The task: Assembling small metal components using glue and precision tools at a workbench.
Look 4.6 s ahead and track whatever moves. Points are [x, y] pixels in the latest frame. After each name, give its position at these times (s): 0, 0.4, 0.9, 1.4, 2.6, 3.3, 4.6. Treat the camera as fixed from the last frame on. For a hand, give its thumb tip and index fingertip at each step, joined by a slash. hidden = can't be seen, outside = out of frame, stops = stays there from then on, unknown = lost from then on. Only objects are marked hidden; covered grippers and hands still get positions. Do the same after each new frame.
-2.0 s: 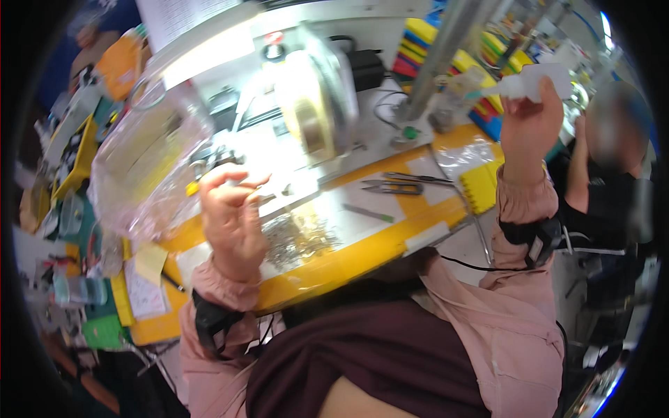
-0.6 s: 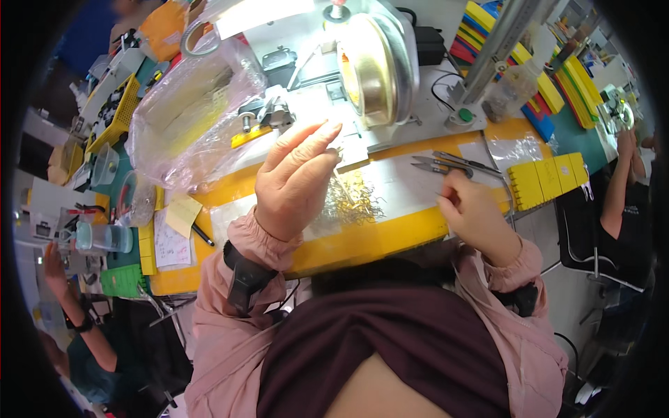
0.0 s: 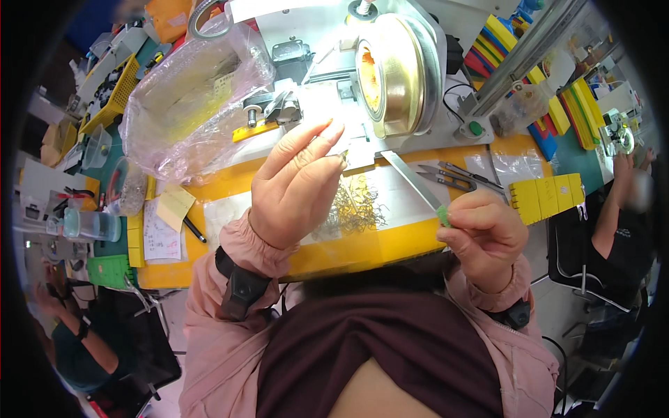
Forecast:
flat metal file with green end: [415, 186] [394, 173] [370, 150] [352, 140] [448, 196] stops
left hand: [332, 160]/[335, 157] [338, 162]/[340, 156] [340, 165]/[343, 157] [345, 166]/[343, 163] [325, 145]/[321, 137] [126, 291]/[125, 238] [450, 240]/[431, 242]
right hand: [438, 233]/[453, 222] [417, 222]/[431, 211] [385, 199]/[394, 190] [367, 185]/[375, 177] [479, 160]/[486, 127] [477, 214]/[483, 212] [469, 255]/[488, 262]

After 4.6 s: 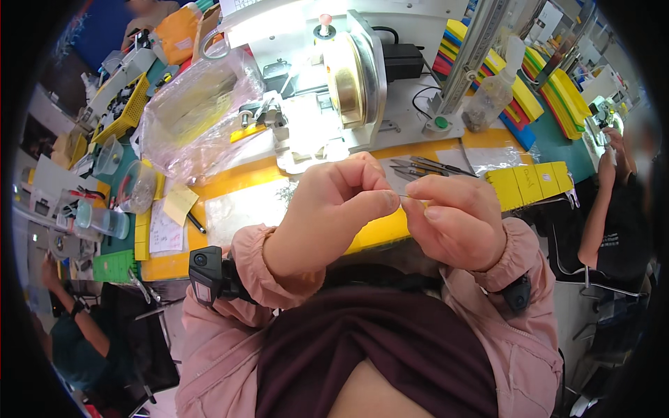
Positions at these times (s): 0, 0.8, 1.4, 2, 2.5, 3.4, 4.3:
left hand: [395, 198]/[379, 202] [390, 196]/[386, 176] [385, 179]/[382, 171] [382, 170]/[368, 172] [364, 185]/[366, 177] [345, 227]/[344, 221] [332, 198]/[333, 193]
right hand: [419, 214]/[427, 207] [401, 201]/[439, 195] [409, 177]/[454, 168] [408, 206]/[475, 206] [385, 191]/[409, 169] unknown

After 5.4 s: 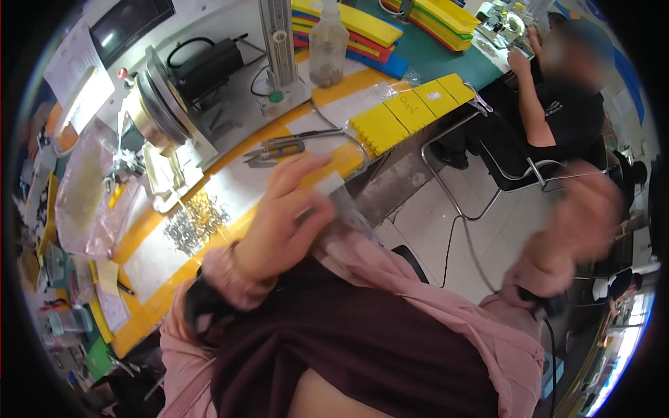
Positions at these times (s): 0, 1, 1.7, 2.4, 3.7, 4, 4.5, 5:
left hand: [325, 216]/[324, 210] [383, 165]/[383, 161] [390, 182]/[398, 150] [169, 248]/[149, 219] [151, 260]/[137, 249] [194, 247]/[184, 241] [176, 242]/[154, 231] [129, 180]/[124, 185]
right hand: [571, 193]/[571, 183] [440, 135]/[446, 129] [413, 167]/[415, 162] [432, 126]/[436, 124] [239, 196]/[242, 193] [206, 237]/[212, 233] [168, 225]/[173, 224] [180, 208]/[186, 211]

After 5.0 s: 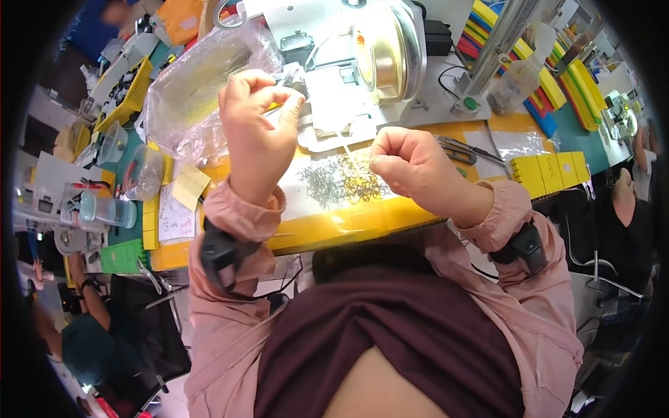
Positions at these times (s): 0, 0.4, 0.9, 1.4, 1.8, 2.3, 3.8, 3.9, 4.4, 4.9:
yellow machine lever: [264, 107] [264, 107] [264, 107] [287, 113] stops
left hand: [300, 97]/[289, 99] [286, 115]/[293, 125] [216, 102]/[206, 87] [281, 143]/[254, 102] [278, 129]/[261, 98] [241, 166]/[214, 132] [397, 167]/[391, 169] [380, 141]/[377, 144] [314, 87]/[306, 51] [346, 73]/[341, 66]
right hand: [370, 162]/[375, 167] [317, 105]/[319, 116] [310, 66]/[308, 72] [311, 72]/[304, 77] [303, 154]/[284, 139] [507, 93]/[508, 108] [420, 171]/[420, 156] [429, 139]/[433, 141] [388, 50]/[377, 48] [382, 53]/[373, 51]

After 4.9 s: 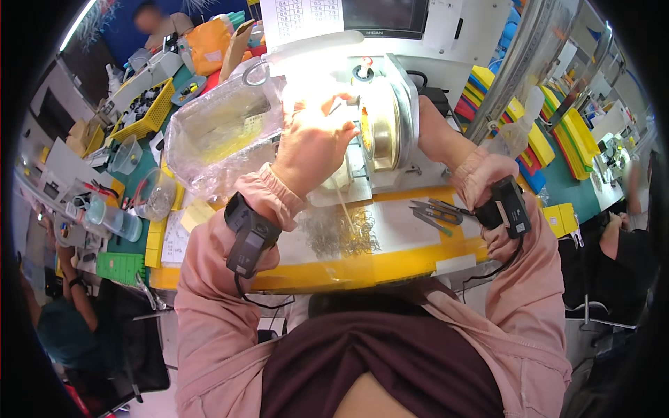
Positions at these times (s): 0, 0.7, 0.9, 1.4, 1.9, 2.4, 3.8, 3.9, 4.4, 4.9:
thin white stick: [344, 208] [344, 208] [344, 208] [344, 208] [344, 208] [344, 208] [344, 208] [344, 208] [365, 199] [391, 188]
left hand: [351, 138]/[348, 130] [266, 153]/[265, 159] [273, 150]/[278, 149] [269, 153]/[272, 156] [271, 153]/[274, 159] [296, 126]/[309, 126] [318, 113]/[319, 116] [299, 101]/[302, 108] [312, 170]/[312, 168] [311, 174]/[311, 171]
right hand: [385, 121]/[377, 118] [437, 118]/[437, 118] [489, 120]/[486, 120] [501, 119]/[501, 123] [488, 135]/[492, 144] [343, 230]/[335, 219] [313, 127]/[314, 119] [320, 148]/[318, 142] [350, 218]/[329, 206] [405, 206]/[400, 191]

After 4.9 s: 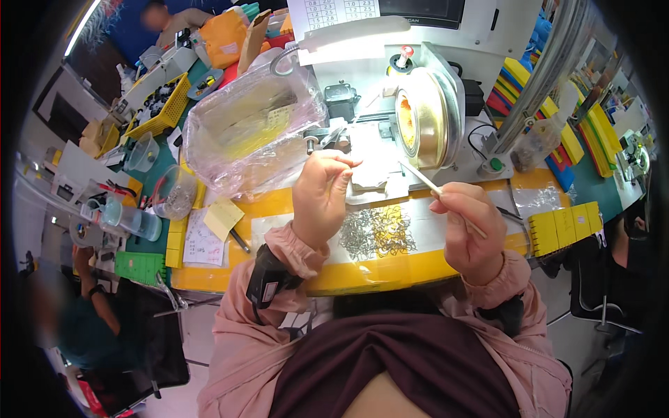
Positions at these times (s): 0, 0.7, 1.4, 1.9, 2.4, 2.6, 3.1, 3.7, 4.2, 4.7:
thin white stick: [434, 189] [404, 205] [379, 209] [383, 205] stops
slim metal utility knife: [507, 213] [507, 213] [507, 213] [507, 213] [498, 210] [500, 206] [504, 207] [486, 215] [480, 217] [474, 216]
left hand: [345, 172]/[345, 168] [345, 168]/[342, 168] [301, 135]/[303, 137] [303, 140]/[309, 144] [319, 160]/[316, 161] [312, 175]/[308, 172] [311, 149]/[313, 146] [316, 145]/[315, 152] [314, 150]/[310, 158] [307, 152]/[305, 154]
right hand: [448, 209]/[446, 195] [418, 229]/[408, 215] [394, 253]/[390, 228] [422, 232]/[425, 223] [515, 217]/[514, 209] [515, 216]/[515, 206] [478, 194]/[478, 192] [454, 215]/[460, 209] [450, 218]/[455, 209] [444, 220]/[447, 215]

